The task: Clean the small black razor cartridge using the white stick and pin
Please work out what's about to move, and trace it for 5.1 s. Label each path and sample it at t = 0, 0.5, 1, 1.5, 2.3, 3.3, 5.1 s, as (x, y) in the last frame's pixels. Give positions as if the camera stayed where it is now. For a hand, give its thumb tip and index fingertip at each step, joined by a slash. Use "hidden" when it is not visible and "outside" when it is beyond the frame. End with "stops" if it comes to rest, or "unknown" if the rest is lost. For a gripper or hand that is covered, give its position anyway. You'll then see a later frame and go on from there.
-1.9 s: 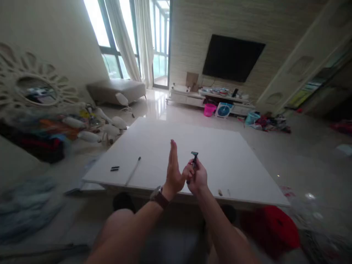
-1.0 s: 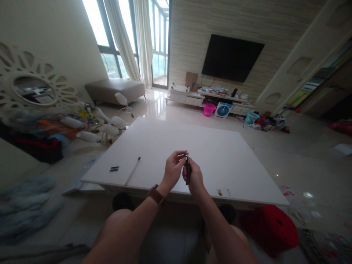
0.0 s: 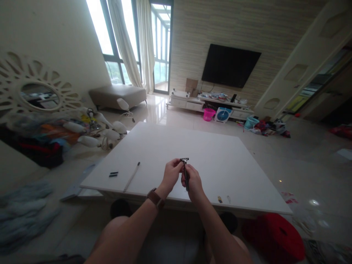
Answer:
black razor handle: (186, 177) (184, 179) (183, 174) (182, 173) (182, 173) (183, 171) (194, 166)
right hand: (185, 165)/(184, 171) (183, 166)/(181, 173) (183, 165)/(181, 171) (182, 167)/(181, 174) (182, 166)/(179, 175) (184, 164)/(181, 171) (186, 164)/(188, 159)

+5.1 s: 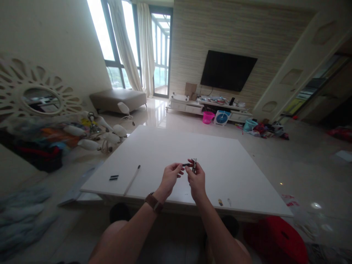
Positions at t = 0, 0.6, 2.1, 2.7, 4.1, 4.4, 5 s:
black razor handle: (194, 169) (196, 168) (244, 192) (249, 190) hidden (145, 180) (147, 178)
small black razor cartridge: (185, 165) (187, 165) hidden hidden (169, 163) stops
left hand: (184, 164)/(184, 168) (186, 165)/(187, 169) (182, 209)/(187, 209) (205, 235)/(207, 243) (164, 155)/(167, 158) (167, 156)/(168, 159) (164, 158)/(165, 158)
right hand: (186, 166)/(188, 161) (191, 163)/(191, 163) (237, 180)/(238, 183) (241, 185)/(244, 188) unknown

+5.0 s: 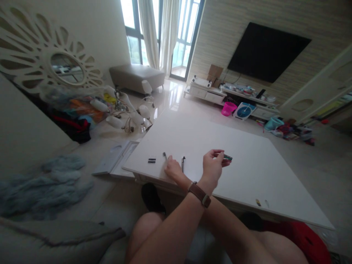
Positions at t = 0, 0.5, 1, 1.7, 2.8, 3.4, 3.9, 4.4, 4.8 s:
small black razor cartridge: (227, 158) (220, 154) (225, 157) (238, 165) (234, 161) (237, 166) stops
white stick with dark brush tip: (166, 159) (231, 149) (238, 160) (250, 163) (247, 160) (257, 159) (244, 166) (246, 167) (244, 172)
left hand: (224, 152)/(224, 152) (219, 148)/(218, 148) (227, 157)/(223, 152) (241, 168)/(236, 162) (238, 161)/(232, 158) (240, 166)/(235, 163) (243, 166)/(237, 162) (242, 165)/(237, 162) (241, 168)/(238, 165)
right hand: (167, 166)/(167, 160) (229, 150)/(223, 154) (244, 164)/(241, 169) (255, 169)/(251, 173) (251, 165)/(248, 173) (259, 164)/(256, 173) (254, 166)/(251, 174) (254, 169)/(253, 177) (256, 171)/(255, 179)

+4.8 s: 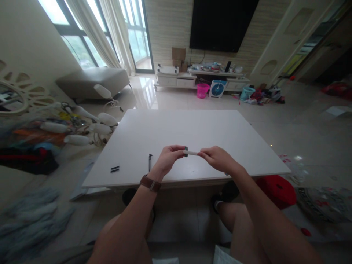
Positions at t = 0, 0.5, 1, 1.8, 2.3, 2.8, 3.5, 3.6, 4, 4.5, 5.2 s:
white stick with dark brush tip: (194, 153) (200, 144) (192, 155) (191, 155) (191, 164) (194, 152) (191, 160) (195, 147) (193, 156) (199, 145) (194, 152)
right hand: (202, 150)/(206, 156) (203, 147)/(207, 154) (197, 156)/(202, 164) (197, 156)/(202, 164) (196, 160)/(201, 167) (200, 154)/(205, 162) (198, 156)/(205, 165) (200, 151)/(205, 160) (199, 156)/(207, 165) (201, 148)/(209, 158) (200, 150)/(207, 160)

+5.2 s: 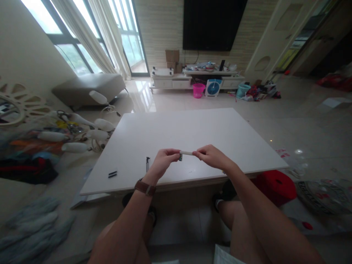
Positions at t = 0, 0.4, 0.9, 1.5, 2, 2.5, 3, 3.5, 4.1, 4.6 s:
white stick with dark brush tip: (189, 153) (190, 150) (188, 151) (186, 153) (187, 153) (190, 147) (185, 164) (187, 153) (185, 158) (187, 154)
right hand: (194, 151)/(203, 160) (195, 150)/(203, 159) (193, 149)/(200, 157) (192, 151)/(199, 160) (191, 152)/(198, 159) (194, 149)/(199, 156) (190, 159)/(199, 166) (191, 155)/(199, 162) stops

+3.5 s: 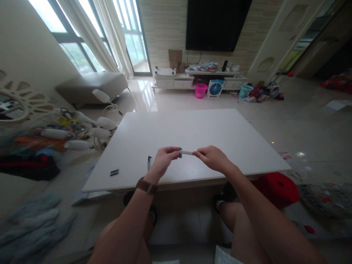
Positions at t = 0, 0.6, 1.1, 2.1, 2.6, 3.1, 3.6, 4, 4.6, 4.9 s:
white stick with dark brush tip: (189, 153) (187, 158) (189, 154) (189, 150) (195, 146) (188, 154) (196, 145) (190, 152) (187, 158) (185, 163)
right hand: (193, 155)/(201, 163) (192, 157)/(200, 165) (192, 155)/(201, 164) (193, 150)/(198, 159) (198, 148)/(202, 156) (197, 151)/(201, 159) (198, 148)/(202, 155) (194, 153)/(200, 161) (192, 158)/(199, 165) (191, 159)/(199, 166)

